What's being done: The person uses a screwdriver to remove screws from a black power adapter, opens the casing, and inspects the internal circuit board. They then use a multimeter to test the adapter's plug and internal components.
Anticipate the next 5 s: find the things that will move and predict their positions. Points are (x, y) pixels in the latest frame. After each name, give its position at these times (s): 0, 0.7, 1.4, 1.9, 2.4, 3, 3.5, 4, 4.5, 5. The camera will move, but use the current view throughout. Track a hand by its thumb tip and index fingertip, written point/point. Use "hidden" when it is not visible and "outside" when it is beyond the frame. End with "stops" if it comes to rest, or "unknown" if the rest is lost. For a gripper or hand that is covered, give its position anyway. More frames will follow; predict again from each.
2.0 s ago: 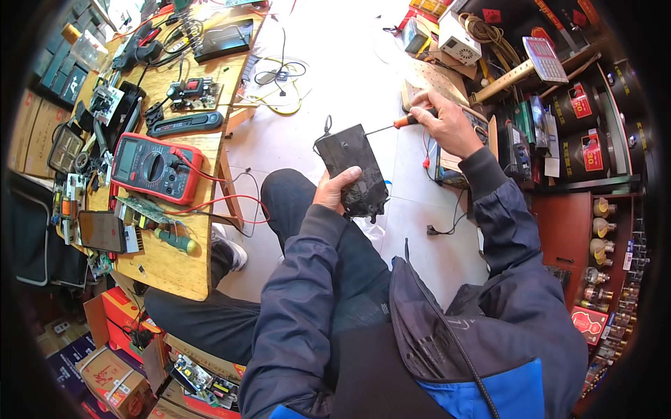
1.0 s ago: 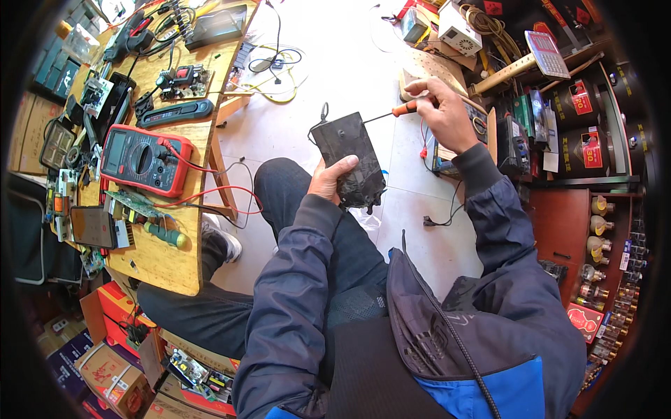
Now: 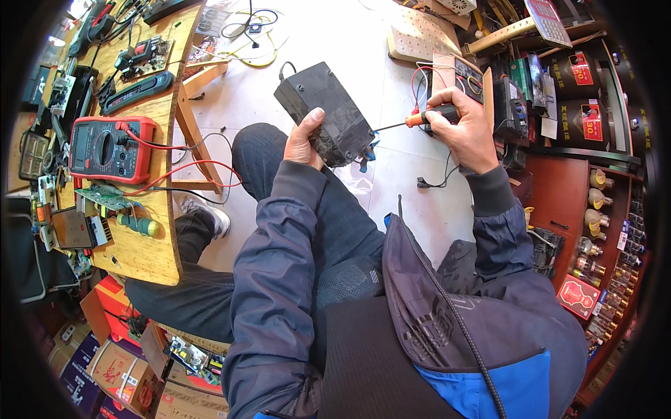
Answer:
black power adapter: (325, 113) (325, 114) (326, 113) (325, 114) (325, 114) (323, 113) (334, 108) (333, 102) (329, 99) hidden
orange and black screwdriver: (418, 119) (417, 123) (416, 121) (412, 122) (413, 119) (411, 116) (420, 108) (427, 91) outside (108, 248)
left hand: (319, 110)/(326, 102) (319, 112)/(327, 103) (321, 112)/(327, 101) (324, 112)/(326, 100) (324, 112)/(327, 99) (323, 112)/(326, 100) (338, 102)/(332, 88) (331, 94)/(333, 82) (330, 92)/(330, 82) (322, 94)/(325, 82)
right hand: (430, 114)/(431, 107) (429, 115)/(430, 108) (426, 109)/(430, 109) (419, 117)/(423, 113) (422, 116)/(429, 118) (421, 119)/(419, 111) (431, 103)/(431, 96) (432, 78)/(439, 75) outside (103, 243)/(96, 233)

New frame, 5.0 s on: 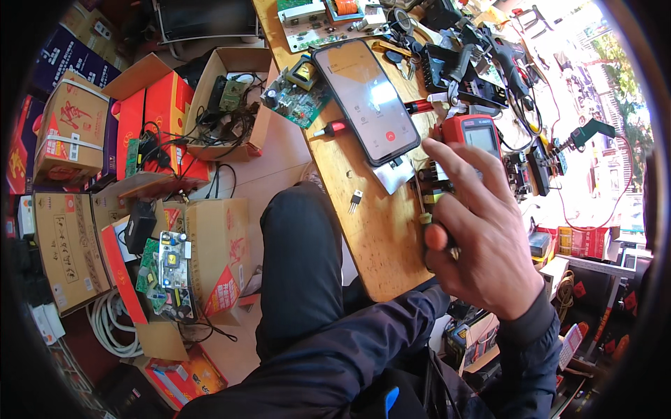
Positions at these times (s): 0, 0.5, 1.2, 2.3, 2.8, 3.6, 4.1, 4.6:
orange and black screwdriver: (438, 238) (406, 216) (560, 318) (492, 346) (490, 342) (490, 338) (495, 339) (488, 338)
left hand: (481, 284)/(479, 272) (481, 285)/(480, 273) (482, 289)/(480, 277) (470, 285)/(469, 279) stops
right hand: (439, 226)/(452, 219) (419, 211)/(417, 199) (558, 316)/(563, 311) (498, 348)/(501, 346) (493, 345)/(501, 341) (495, 343)/(495, 343) (499, 342)/(507, 334) (495, 346)/(498, 337)

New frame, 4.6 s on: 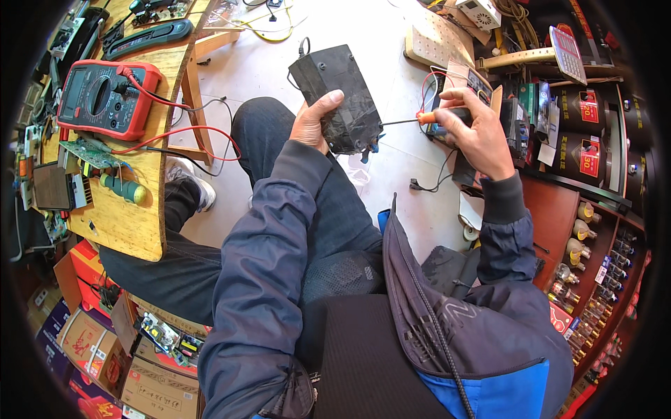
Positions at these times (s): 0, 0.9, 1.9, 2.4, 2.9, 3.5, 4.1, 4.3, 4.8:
orange and black screwdriver: (431, 117) (446, 116) (413, 138) (409, 134) (412, 132) (410, 126) (421, 123) (415, 127) (415, 131)
left hand: (337, 94)/(342, 86) (336, 93)/(340, 83) (339, 95)/(338, 84) (338, 94)/(338, 85) (336, 93)/(338, 84) (343, 87)/(339, 75) (350, 86)/(346, 72) (344, 90)/(349, 89) (335, 91)/(340, 86)
right hand: (451, 119)/(444, 106) (462, 122)/(462, 100) (429, 129)/(430, 111) (423, 126)/(429, 132) (427, 126)/(431, 109) (431, 132)/(430, 128) (440, 125)/(438, 107) (433, 121)/(432, 107) (432, 124)/(431, 106)

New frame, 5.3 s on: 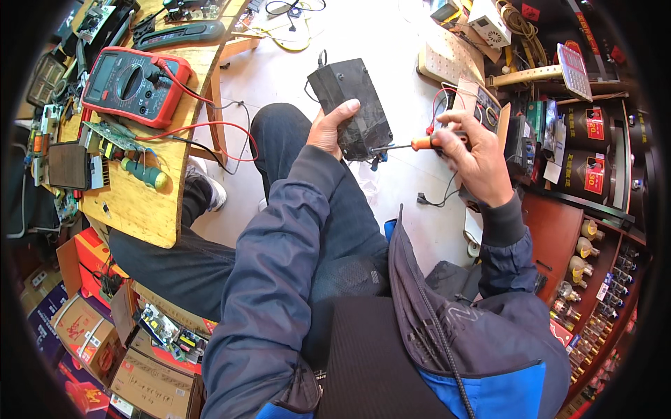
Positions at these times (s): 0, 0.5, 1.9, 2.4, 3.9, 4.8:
orange and black screwdriver: (425, 144) (425, 141) (426, 143) (425, 145) (356, 11) outside
right hand: (446, 141)/(442, 127) (447, 142)/(442, 123) (457, 150)/(440, 127) (451, 143)/(439, 128) (392, 29)/(386, 10) outside

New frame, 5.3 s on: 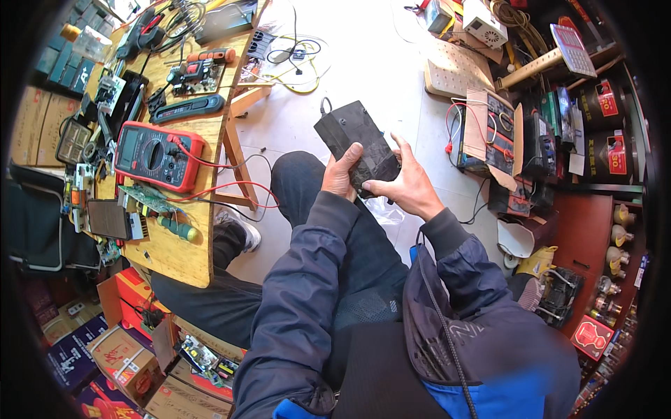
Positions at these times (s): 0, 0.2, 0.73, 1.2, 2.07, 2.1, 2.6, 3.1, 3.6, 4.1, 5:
black power adapter: (358, 147) (365, 147) (372, 152) (373, 151) (360, 143) (360, 143) (359, 144) (356, 141) (374, 156) (379, 160) (378, 161)
left hand: (357, 144)/(361, 134) (362, 149)/(362, 132) (372, 153)/(358, 132) (372, 154)/(358, 131) (348, 144)/(360, 135) (347, 144)/(360, 136) (349, 143)/(360, 137) (344, 140)/(356, 134) (374, 163)/(371, 139) (379, 169)/(375, 140) (383, 167)/(376, 142)
right hand: (370, 185)/(395, 134) (378, 180)/(396, 140) (378, 166)/(386, 129) (380, 164)/(388, 129) (406, 173)/(402, 168) (405, 173)/(401, 169) (400, 178)/(399, 173) (411, 153)/(411, 148) (385, 138)/(395, 112) (380, 143)/(388, 112) (384, 159)/(389, 117)

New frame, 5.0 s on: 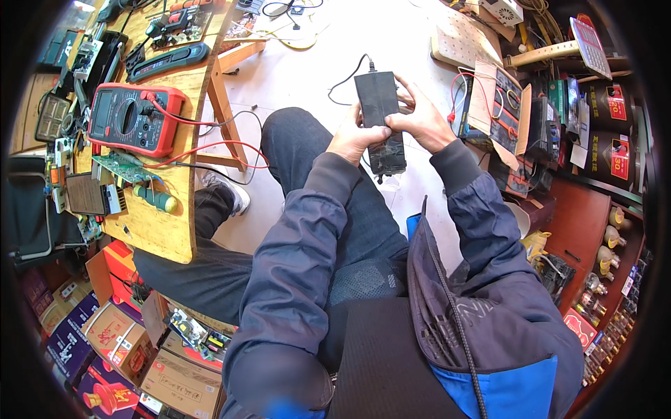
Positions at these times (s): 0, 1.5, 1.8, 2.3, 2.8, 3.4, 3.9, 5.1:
black power adapter: (381, 123) (383, 112) (384, 112) (385, 114) (390, 131) (390, 137) (390, 126) (408, 115)
left hand: (386, 130)/(379, 102) (374, 102)/(376, 103) (375, 102)/(376, 104) (380, 105)/(375, 105) (394, 132)/(387, 101) (395, 139)/(382, 99) (399, 145)/(373, 93) (360, 95)/(380, 103)
right hand: (389, 121)/(396, 77) (399, 130)/(398, 87) (402, 138)/(396, 90) (398, 128)/(399, 89) (387, 114)/(395, 74) (392, 123)/(387, 85) (394, 129)/(402, 74) (449, 80)/(415, 74)

